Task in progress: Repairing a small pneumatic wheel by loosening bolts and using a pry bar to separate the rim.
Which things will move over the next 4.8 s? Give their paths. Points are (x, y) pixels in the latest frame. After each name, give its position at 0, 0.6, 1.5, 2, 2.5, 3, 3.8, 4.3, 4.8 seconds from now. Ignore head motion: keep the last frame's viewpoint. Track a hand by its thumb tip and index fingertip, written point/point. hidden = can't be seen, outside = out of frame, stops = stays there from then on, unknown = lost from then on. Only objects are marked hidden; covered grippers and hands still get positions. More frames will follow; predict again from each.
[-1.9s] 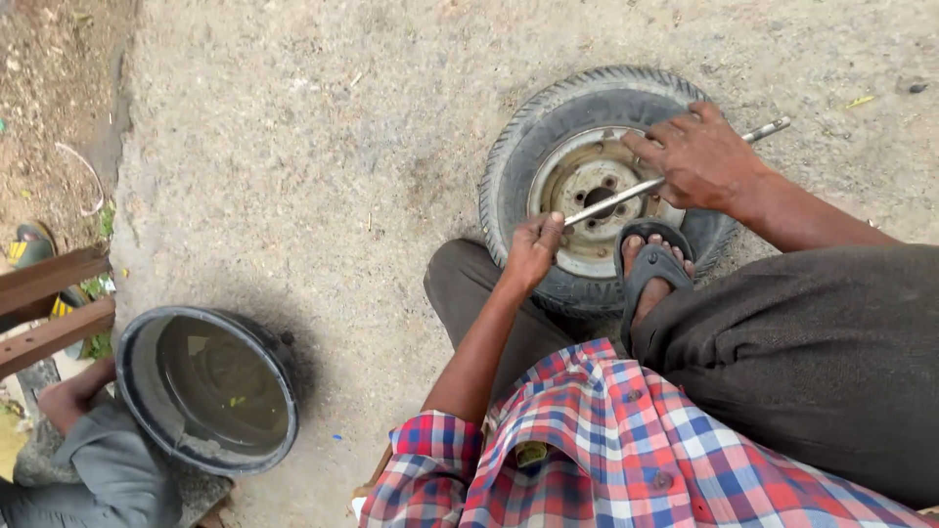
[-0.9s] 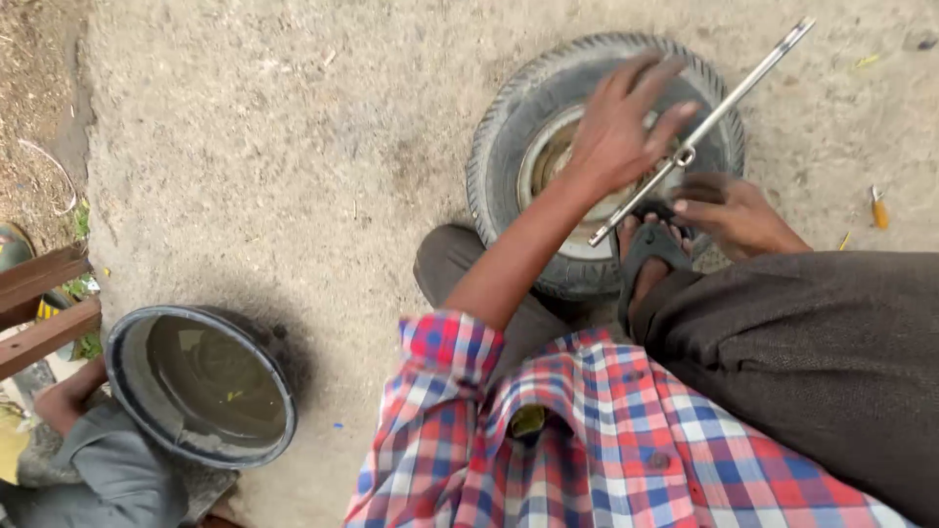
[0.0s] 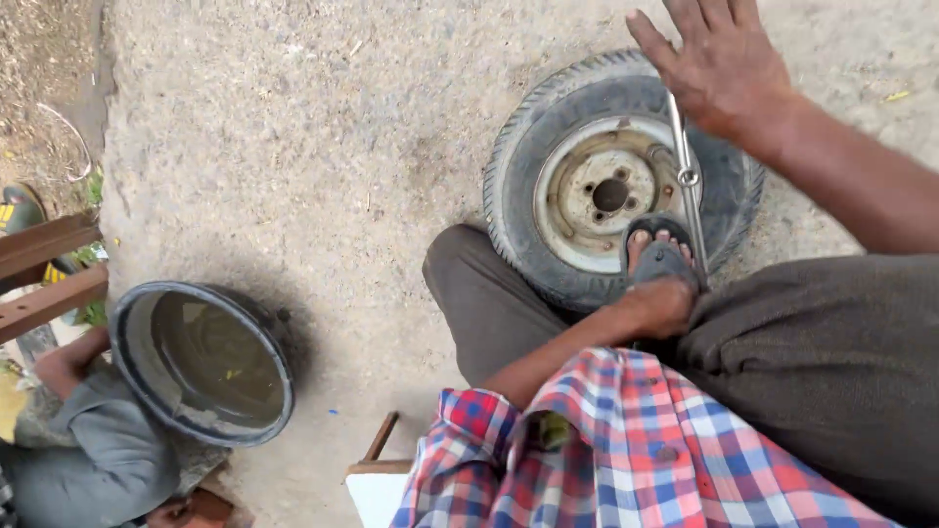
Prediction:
metal T-handle socket wrench: (687, 177) (692, 168) (688, 158) (688, 139) (689, 149) (701, 163) (681, 152) (714, 165) (750, 163)
left hand: (688, 296)/(682, 280) (647, 179)/(629, 170) (613, 270)/(600, 253) (461, 228)/(440, 223) (469, 228)/(457, 224) (472, 229)/(461, 226) stops
right hand: (696, 67)/(673, 36) (760, 164)/(764, 167) (696, 174)/(667, 161) (700, 154)/(668, 150) (690, 163)/(661, 164) (711, 175)/(672, 144) (700, 158)/(669, 139) (699, 183)/(732, 89) (742, 179)/(737, 166)

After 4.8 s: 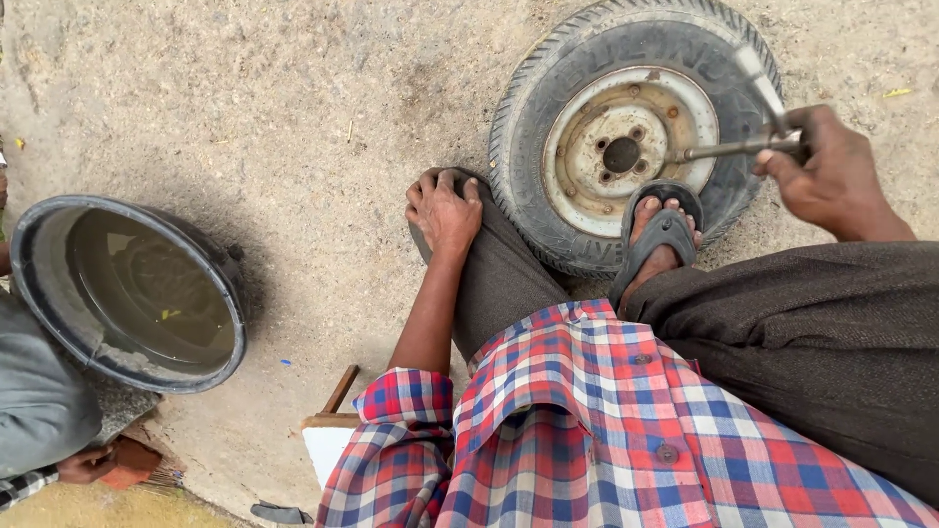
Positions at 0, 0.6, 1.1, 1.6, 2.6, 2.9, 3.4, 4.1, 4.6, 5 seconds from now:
metal T-handle socket wrench: (775, 142) (829, 146) (788, 100) (673, 95) (680, 107) (700, 103) (792, 89) (838, 72) (743, 68) (741, 61)
left hand: (472, 186)/(458, 179) (471, 184)/(457, 177) (469, 183)/(456, 176) (470, 186)/(457, 179) (657, 123)/(643, 66) (681, 104)/(682, 81) (712, 109)/(712, 83) (718, 144)/(691, 142) outside outside
right hand: (764, 158)/(759, 144) (811, 139)/(834, 137) (771, 95)/(787, 92) (675, 116)/(686, 93) (691, 124)/(669, 60) (709, 122)/(712, 103) (815, 112)/(838, 78) outside outside outside

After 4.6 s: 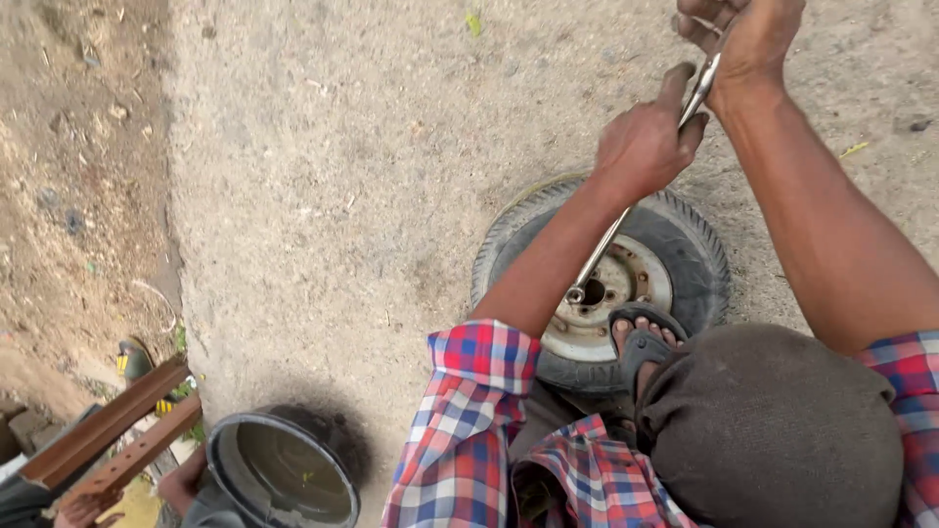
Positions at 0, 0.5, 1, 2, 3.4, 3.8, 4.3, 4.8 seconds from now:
metal T-handle socket wrench: (627, 210) (626, 204) (562, 195) (542, 266) (629, 240) (613, 242) (617, 262) (633, 227)
left hand: (698, 118)/(681, 76) (672, 83)/(665, 19) (521, 59)/(509, 77) (458, 293)/(463, 294) (589, 288)/(582, 282) (713, 280)/(720, 282) (577, 253)/(557, 223) (698, 269)/(703, 279)
right hand: outside (638, 175)/(688, 96) (584, 274)/(589, 193) (588, 244)/(572, 215) (682, 172)/(686, 170) (534, 243)/(515, 190) (713, 309)/(721, 289) (479, 195)/(509, 174)

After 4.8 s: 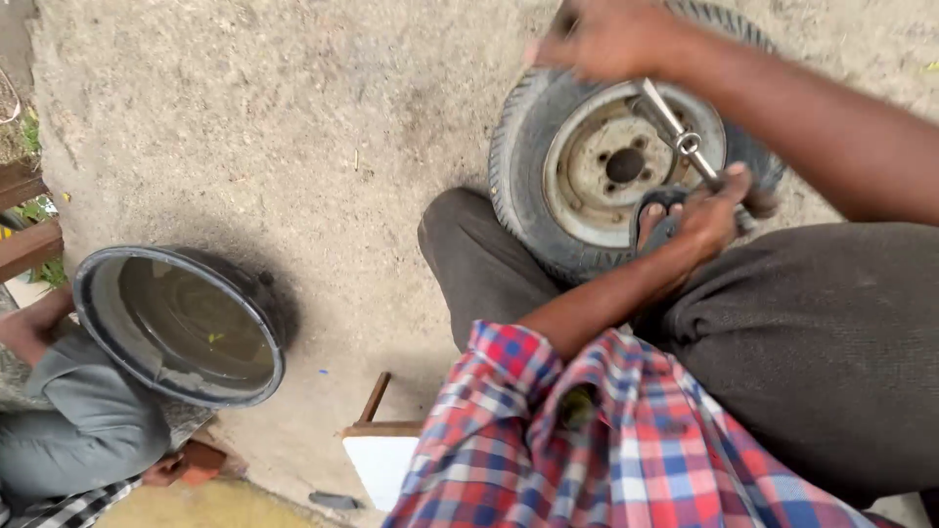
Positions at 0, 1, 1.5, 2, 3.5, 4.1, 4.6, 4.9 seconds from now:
metal T-handle socket wrench: (687, 142) (670, 158) (687, 169) (685, 162) (688, 152) (682, 150) (669, 138) (688, 138)
left hand: (731, 204)/(728, 216) (670, 208)/(672, 206) (720, 85)/(669, 84) (674, 180)/(655, 152) (736, 255)/(700, 258) (689, 268)/(676, 273) (525, 200)/(509, 189) (482, 216)/(464, 210)

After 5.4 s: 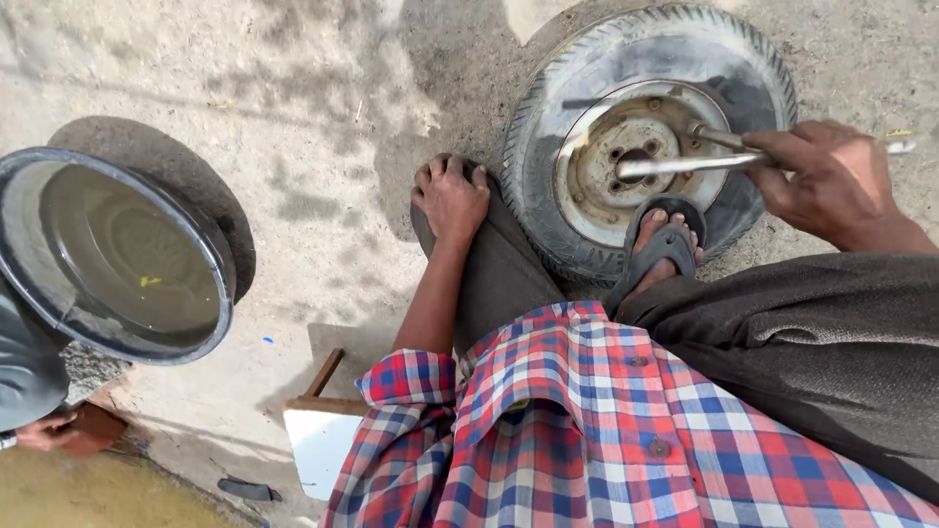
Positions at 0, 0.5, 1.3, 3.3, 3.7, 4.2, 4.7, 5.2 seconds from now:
metal T-handle socket wrench: (741, 157) (719, 141) (634, 147) (793, 99) outside (669, 61) (545, 189) (616, 151)
left hand: (481, 173)/(461, 160) (480, 177)/(461, 167) (444, 146)/(442, 146) (685, 155)/(671, 134) (691, 126)/(668, 130) outside (414, 198)/(422, 195) (545, 198)/(550, 217)
right hand: (751, 167)/(752, 145) (708, 160)/(714, 146) (639, 146)/(625, 125) (904, 229)/(909, 195) outside (690, 115)/(728, 31) (607, 173)/(594, 135) (643, 133)/(628, 61)

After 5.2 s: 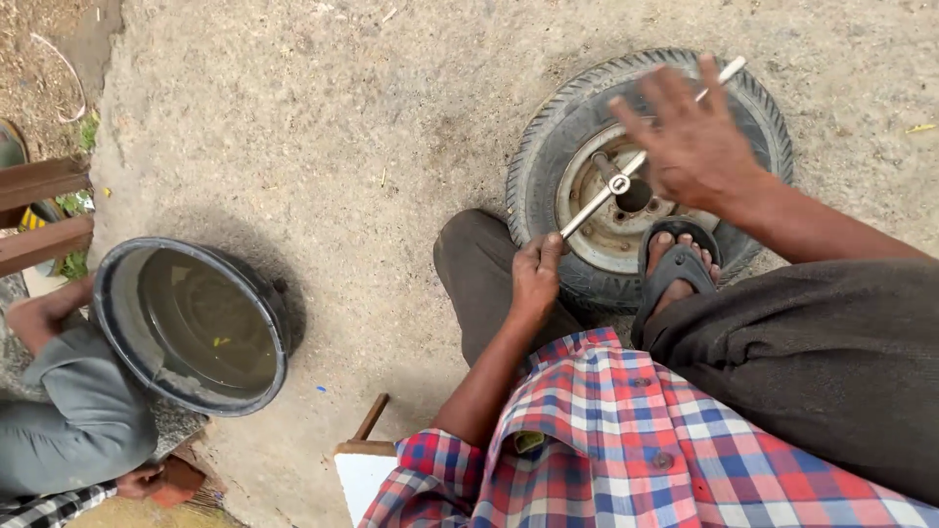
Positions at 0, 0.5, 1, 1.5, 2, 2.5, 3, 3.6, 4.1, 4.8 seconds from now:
metal T-handle socket wrench: (621, 183) (615, 181) (637, 152) (637, 169) (642, 192) (619, 188) (632, 187) (636, 183) (630, 173) (636, 183)
left hand: (560, 233)/(569, 249) (680, 282)/(673, 273) (574, 211)/(550, 215) (598, 234)/(591, 254) (763, 149)/(733, 121) (618, 266)/(610, 292) (665, 130)/(624, 113) (642, 175)/(633, 147) (593, 290)/(577, 284) (464, 216)/(447, 213)
right hand: (643, 165)/(616, 107) (620, 193)/(614, 116) (621, 158)/(608, 171) (640, 222)/(642, 182) (599, 261)/(571, 255) (643, 78)/(649, 81) (649, 271)/(633, 262) (658, 175)/(670, 140) (614, 104)/(623, 29) (659, 179)/(683, 129)

